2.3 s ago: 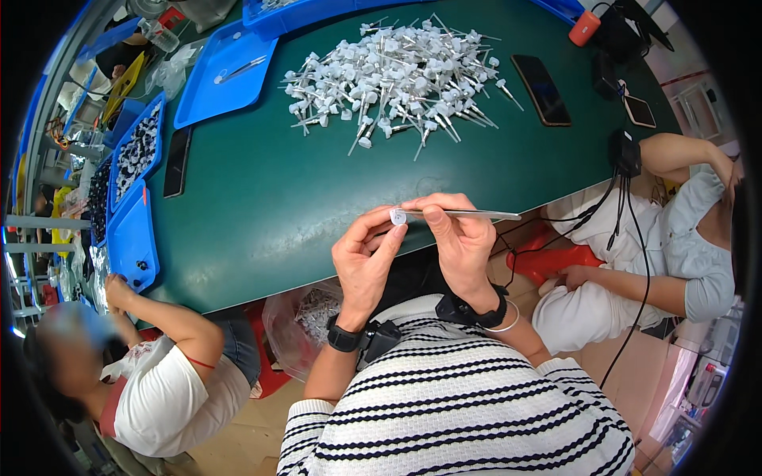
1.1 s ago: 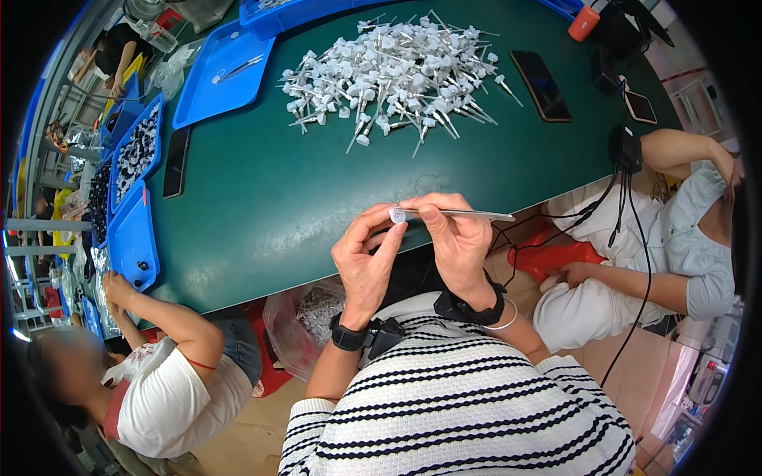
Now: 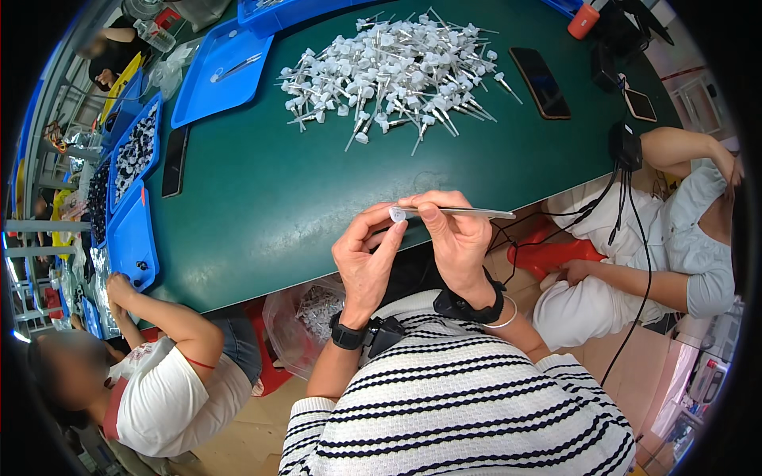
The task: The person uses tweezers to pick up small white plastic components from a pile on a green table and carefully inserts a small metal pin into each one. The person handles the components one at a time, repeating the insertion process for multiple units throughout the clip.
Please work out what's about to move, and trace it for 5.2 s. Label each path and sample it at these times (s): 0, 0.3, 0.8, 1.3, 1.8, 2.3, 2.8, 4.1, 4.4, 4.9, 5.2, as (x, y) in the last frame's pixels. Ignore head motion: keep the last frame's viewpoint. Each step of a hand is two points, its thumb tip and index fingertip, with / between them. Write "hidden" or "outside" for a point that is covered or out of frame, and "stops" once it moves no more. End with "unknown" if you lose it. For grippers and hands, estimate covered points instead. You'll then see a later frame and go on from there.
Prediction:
metal tweezers: (458, 211) (457, 211) (456, 212) (441, 221) (457, 210) (457, 211) (454, 214) (495, 214) (491, 206) (492, 206) (458, 211)
white plastic component with stem: (396, 214) (397, 215) (396, 217) (393, 218) (394, 214) (394, 216) (395, 217) (327, 317) hidden hidden hidden
white plastic component with stem: (361, 137) (361, 137) (361, 137) (361, 137) (361, 137) (361, 137) (361, 137) (361, 137) (361, 137) (384, 187) (385, 218)
left hand: (401, 226)/(395, 207) (400, 226)/(394, 208) (399, 227)/(394, 210) (397, 226)/(391, 208) (398, 225)/(389, 208) (397, 227)/(388, 210) (398, 228)/(390, 210) (330, 325)/(320, 302) (327, 201)/(329, 191) (379, 186)/(378, 176) (388, 228)/(385, 206)
right hand: (423, 205)/(414, 200) (422, 206)/(413, 201) (418, 207)/(411, 204) (403, 214)/(403, 211) (424, 204)/(414, 202) (425, 205)/(414, 203) (416, 210)/(412, 202) (455, 214)/(449, 212) (458, 205)/(454, 204) (462, 203)/(451, 201) (429, 210)/(415, 205)

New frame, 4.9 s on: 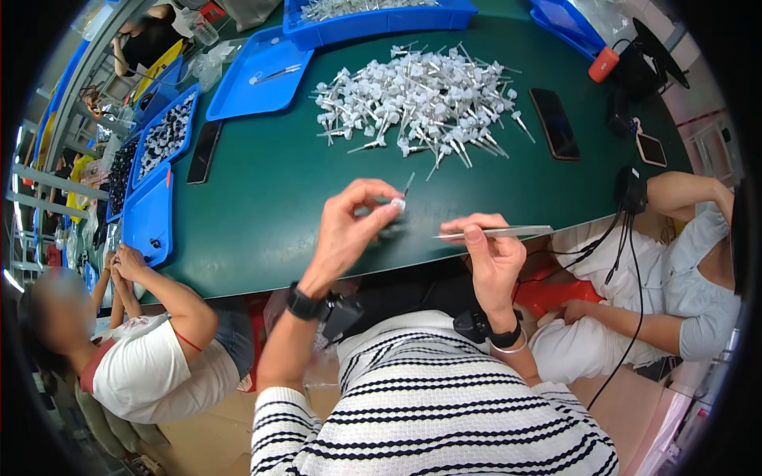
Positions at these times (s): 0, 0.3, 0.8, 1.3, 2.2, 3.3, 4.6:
metal tweezers: (494, 232) (463, 232) (453, 238) (452, 236) (452, 233) (434, 241) (451, 237)
white plastic component with stem: (399, 203) (396, 232) (392, 238) (394, 238) hidden (393, 240) (397, 240)
left hand: (395, 203)/(395, 194) (398, 243)/(397, 222) (396, 249)/(390, 230) (396, 249)/(390, 232) unknown
right hand: (467, 226)/(458, 223) (437, 228)/(425, 223) (425, 234)/(415, 227) (424, 230)/(415, 224) (425, 227)/(415, 225) (402, 234)/(403, 234) (416, 233)/(413, 228)

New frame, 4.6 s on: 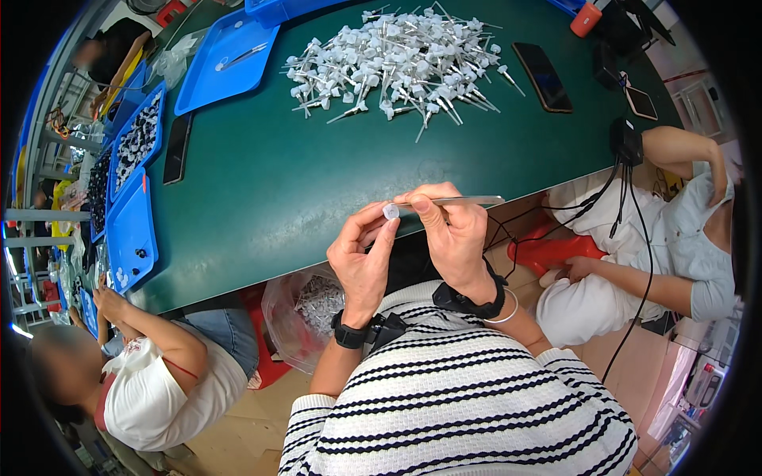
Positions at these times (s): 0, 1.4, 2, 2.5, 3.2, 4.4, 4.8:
metal tweezers: (450, 201) (450, 201) (466, 207) (488, 203) (488, 183) (480, 198) (481, 195)
left hand: (393, 223)/(383, 203) (391, 218)/(381, 197) (390, 218)/(390, 202) (313, 318)/(309, 308) (379, 125)/(395, 115) (404, 209)/(403, 187) (412, 210)/(407, 190)
right hand: (411, 201)/(407, 195) (412, 197)/(411, 196) (427, 202)/(422, 200) (456, 200)/(448, 197) (471, 183)/(466, 186) (453, 194)/(439, 185) (449, 189)/(436, 183)

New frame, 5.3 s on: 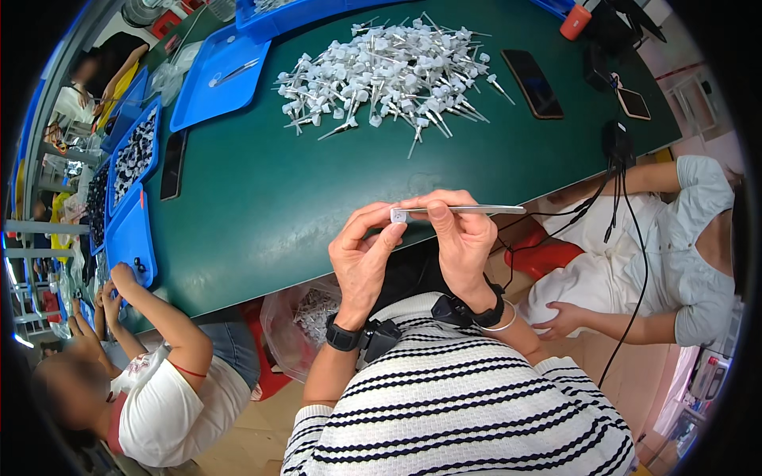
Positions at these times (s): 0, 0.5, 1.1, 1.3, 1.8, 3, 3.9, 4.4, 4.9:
metal tweezers: (463, 209) (466, 212) (466, 211) (466, 211) (463, 213) (438, 217) (459, 214) (462, 216) (467, 214)
right hand: (432, 203)/(420, 201) (437, 204)/(423, 202) (435, 205)/(421, 203) (436, 204)/(421, 202) (432, 207)/(419, 205) (404, 212)/(406, 212) (426, 207)/(418, 206) (430, 207)/(420, 207) (435, 206)/(425, 204)

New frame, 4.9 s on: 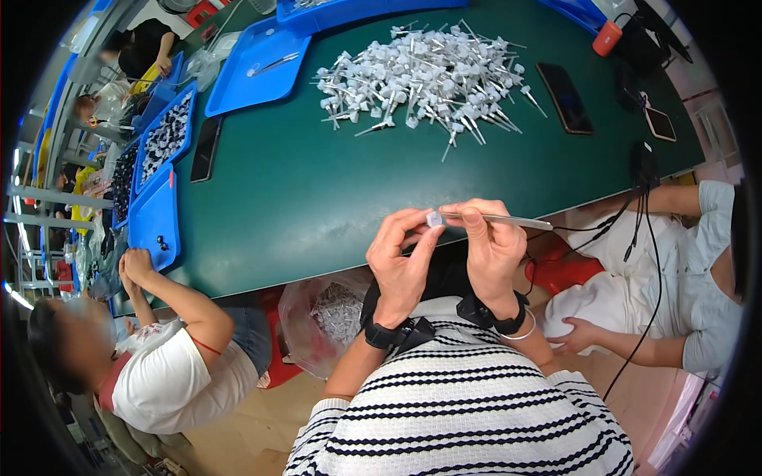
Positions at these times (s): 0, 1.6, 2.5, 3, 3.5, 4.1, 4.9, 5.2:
metal tweezers: (495, 219) (463, 206) (509, 215) (509, 221) (506, 219) (506, 200) (568, 183) (485, 178)
white plastic component with stem: (435, 219) (428, 217) (426, 220) (426, 218) (398, 248) hidden hidden hidden
white plastic component with stem: (387, 123) (387, 123) (387, 123) (387, 123) (387, 123) (387, 123) (387, 123) (400, 146)
left hand: (436, 228)/(429, 213) (430, 225)/(424, 210) (424, 218)/(430, 211) (417, 221)/(429, 211) (393, 250)/(398, 242) (288, 312)/(273, 294) (348, 191)/(359, 189) (363, 133)/(359, 126)
right hand: (466, 209)/(456, 207) (440, 207)/(443, 209) (484, 208)/(476, 205) (485, 217)/(475, 213) (481, 214)/(471, 214) (489, 193)/(478, 194) (571, 172)/(546, 167) (474, 173)/(461, 174)

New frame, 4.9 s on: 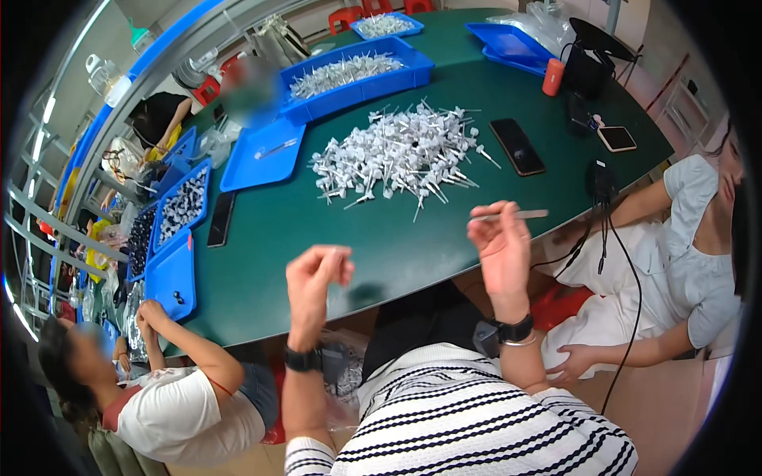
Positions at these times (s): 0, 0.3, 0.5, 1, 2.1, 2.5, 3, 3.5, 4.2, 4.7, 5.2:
metal tweezers: (510, 215) (448, 230) (445, 230) (462, 242) (455, 272) (452, 280) (458, 265) (458, 266) (458, 266) (448, 265) (456, 254)
white plastic component with stem: (369, 195) (379, 213) (386, 226) (406, 261) stops
left hand: (337, 251)/(345, 250) (349, 208)/(345, 202) (353, 206)/(349, 205) (406, 270)/(404, 259) (413, 275)/(415, 260) (411, 275)/(411, 260) (415, 277)/(412, 261) (416, 277)/(413, 260) (415, 278)/(413, 264) (411, 278)/(409, 262) (413, 275)/(408, 255)
right hand: (510, 206)/(488, 208) (437, 228)/(428, 231) (432, 227)/(421, 232) (446, 242)/(433, 243) (424, 266)/(423, 258) (423, 270)/(424, 260) (431, 260)/(426, 254) unknown

